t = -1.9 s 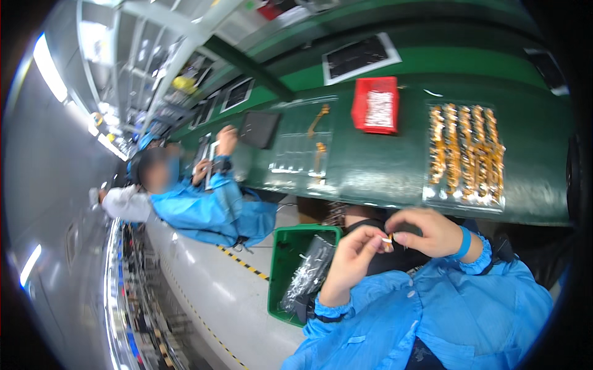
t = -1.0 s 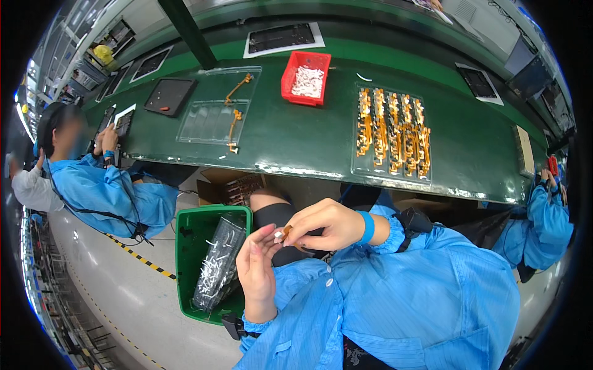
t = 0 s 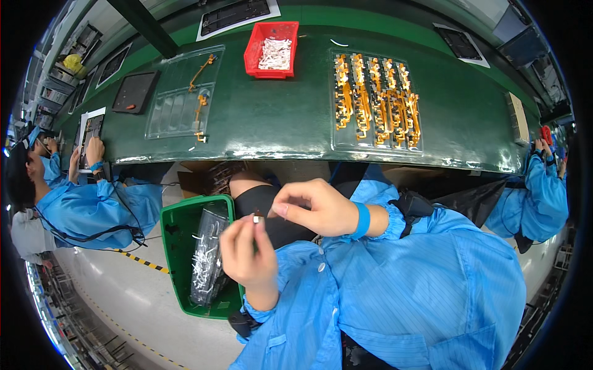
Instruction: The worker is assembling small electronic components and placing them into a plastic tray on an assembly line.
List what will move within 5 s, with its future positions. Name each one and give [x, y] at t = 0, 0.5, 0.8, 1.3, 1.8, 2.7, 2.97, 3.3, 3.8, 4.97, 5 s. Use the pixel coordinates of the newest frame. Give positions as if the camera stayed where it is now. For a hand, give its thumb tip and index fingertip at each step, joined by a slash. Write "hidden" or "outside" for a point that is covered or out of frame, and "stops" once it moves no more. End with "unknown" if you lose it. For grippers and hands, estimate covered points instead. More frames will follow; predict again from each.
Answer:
orange flex cable: [258, 217] [275, 216] [268, 233] [246, 259] [220, 260] [235, 267] [232, 266] [228, 267] [248, 260] [233, 242] [233, 242]
left hand: [256, 221]/[252, 219] [271, 219]/[266, 218] [264, 232]/[258, 233] [242, 259]/[235, 261] [223, 279]/[211, 275] [243, 272]/[238, 270] [226, 267]/[222, 267] [212, 281]/[208, 277] [243, 267]/[253, 259] [234, 247]/[229, 242] [236, 247]/[232, 241]
right hand: [277, 212]/[274, 213] [286, 215]/[279, 216] [274, 230]/[271, 230] [243, 257]/[251, 259] [218, 255]/[221, 259] [235, 268]/[238, 266] [230, 264]/[235, 267] [228, 259]/[232, 263] [243, 248]/[247, 253] [243, 245]/[241, 245] [244, 245]/[241, 245]

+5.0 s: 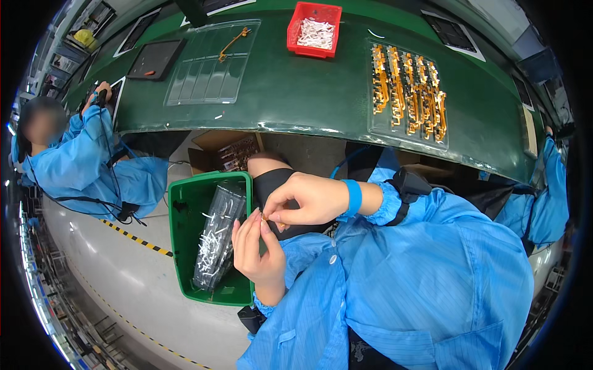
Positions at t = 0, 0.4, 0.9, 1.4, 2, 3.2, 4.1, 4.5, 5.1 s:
orange flex cable: [262, 217] [258, 222] [261, 232] [266, 225] [273, 222] [278, 218] [256, 164] [216, 100] [229, 85]
left hand: [263, 223]/[260, 216] [216, 240]/[215, 236] [246, 228]/[255, 211] [248, 229]/[259, 228] [267, 224]/[259, 217] [213, 236]/[211, 243] [215, 154]/[216, 157] [185, 112]/[187, 115] [222, 110]/[221, 112]
right hand: [276, 220]/[270, 221] [280, 221]/[275, 223] [283, 222]/[280, 227] [295, 213]/[288, 210] [278, 221]/[281, 224] [280, 212]/[283, 219] [280, 166]/[269, 166] [242, 96]/[235, 97] [233, 72]/[227, 71]

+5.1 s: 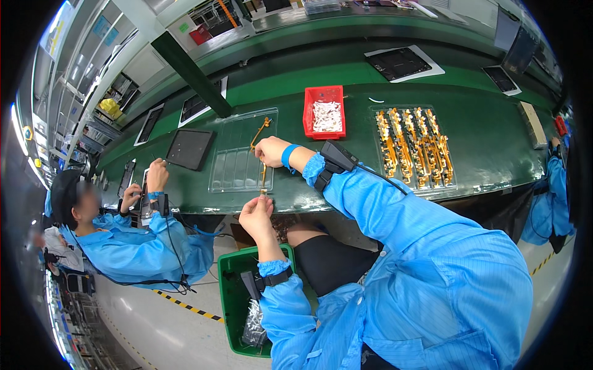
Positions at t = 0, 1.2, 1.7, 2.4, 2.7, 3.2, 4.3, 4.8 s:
orange flex cable: hidden hidden [383, 154] [357, 144] [361, 196] [322, 266] [308, 295] [307, 288]
left hand: [261, 195]/[261, 197] [390, 220]/[388, 222] [384, 176]/[382, 172] [347, 140]/[349, 143] [338, 208]/[335, 202] [297, 287]/[296, 287] [309, 295]/[305, 294] [285, 316]/[279, 316]
right hand: [265, 159]/[259, 158] [448, 169]/[449, 156] [442, 176]/[443, 162] [386, 196]/[387, 177] [390, 191]/[372, 186] [352, 244]/[338, 254] [309, 292]/[301, 290] [306, 281]/[303, 281]

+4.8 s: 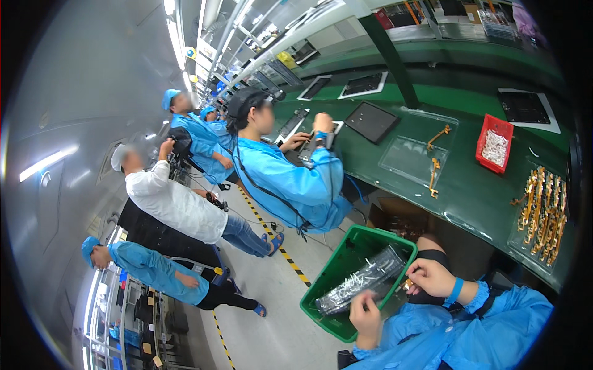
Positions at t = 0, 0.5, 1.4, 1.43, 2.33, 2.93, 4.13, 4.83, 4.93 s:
orange flex cable: [408, 284] [421, 277] [425, 272] [425, 273] [450, 289] [450, 268] [441, 279] [457, 277] [458, 278]
left hand: [373, 296]/[369, 293] [420, 281]/[419, 277] [383, 277]/[376, 269] [385, 278]/[377, 269] [444, 293]/[445, 292] [445, 276]/[447, 268] [416, 275]/[430, 271] [439, 274]/[444, 277] [440, 274]/[445, 277]
right hand: [412, 277]/[409, 276] [421, 269]/[419, 273] [432, 268]/[427, 264] [433, 267]/[427, 264] [457, 288]/[452, 293] [455, 277]/[451, 274] [456, 278]/[450, 278] [473, 279]/[467, 280] [474, 279]/[468, 280]

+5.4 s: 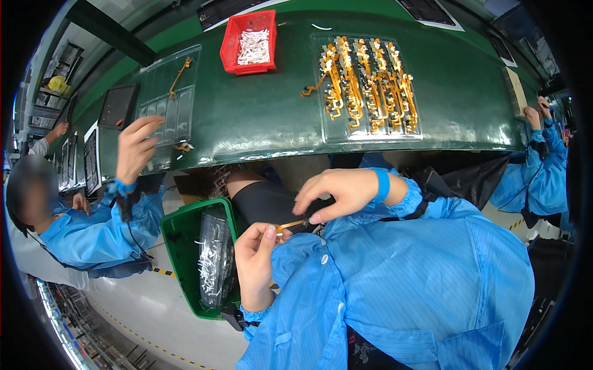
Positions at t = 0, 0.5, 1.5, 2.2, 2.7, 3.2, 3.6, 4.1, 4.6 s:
orange flex cable: [292, 225] [280, 225] [276, 225] [275, 211] [232, 171] [190, 147] [184, 133] [178, 128] [178, 128]
left hand: [269, 226]/[278, 230] [270, 219]/[276, 221] [208, 269]/[205, 266] [256, 221]/[264, 219] [205, 199]/[214, 193] [188, 177]/[193, 175] [183, 153]/[184, 152] [224, 147]/[223, 137] [306, 94]/[300, 84]
right hand: [314, 221]/[300, 211] [286, 225]/[288, 226] [280, 222]/[286, 223] [293, 222]/[288, 210] [248, 163]/[242, 155] [189, 123]/[189, 119] [186, 111]/[183, 111] [235, 190]/[240, 180] [408, 128]/[412, 110]

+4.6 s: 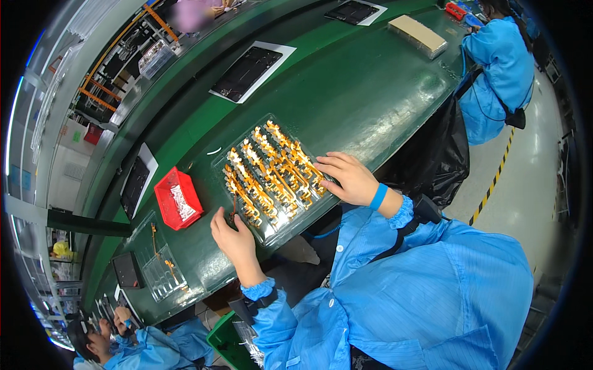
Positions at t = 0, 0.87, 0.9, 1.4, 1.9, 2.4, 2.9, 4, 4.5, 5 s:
orange flex cable: hidden [240, 198] [240, 198] [241, 203] [232, 204] [205, 244] [230, 303] [240, 341] [242, 344] [242, 353]
left hand: [234, 217]/[225, 212] [250, 219]/[243, 215] [255, 222]/[249, 217] [254, 223]/[249, 221] [229, 213]/[232, 213] [202, 261]/[205, 256] [233, 323]/[238, 320] [249, 338]/[245, 342] [250, 352]/[250, 354] [258, 351]/[250, 355]
right hand: [324, 184]/[318, 166] [324, 185]/[317, 168] [324, 185]/[317, 168] [325, 185]/[317, 167] [325, 180]/[323, 159] [234, 219]/[219, 231] [233, 273]/[234, 281] [247, 339]/[252, 337] [240, 339]/[246, 340] [240, 347]/[244, 348]

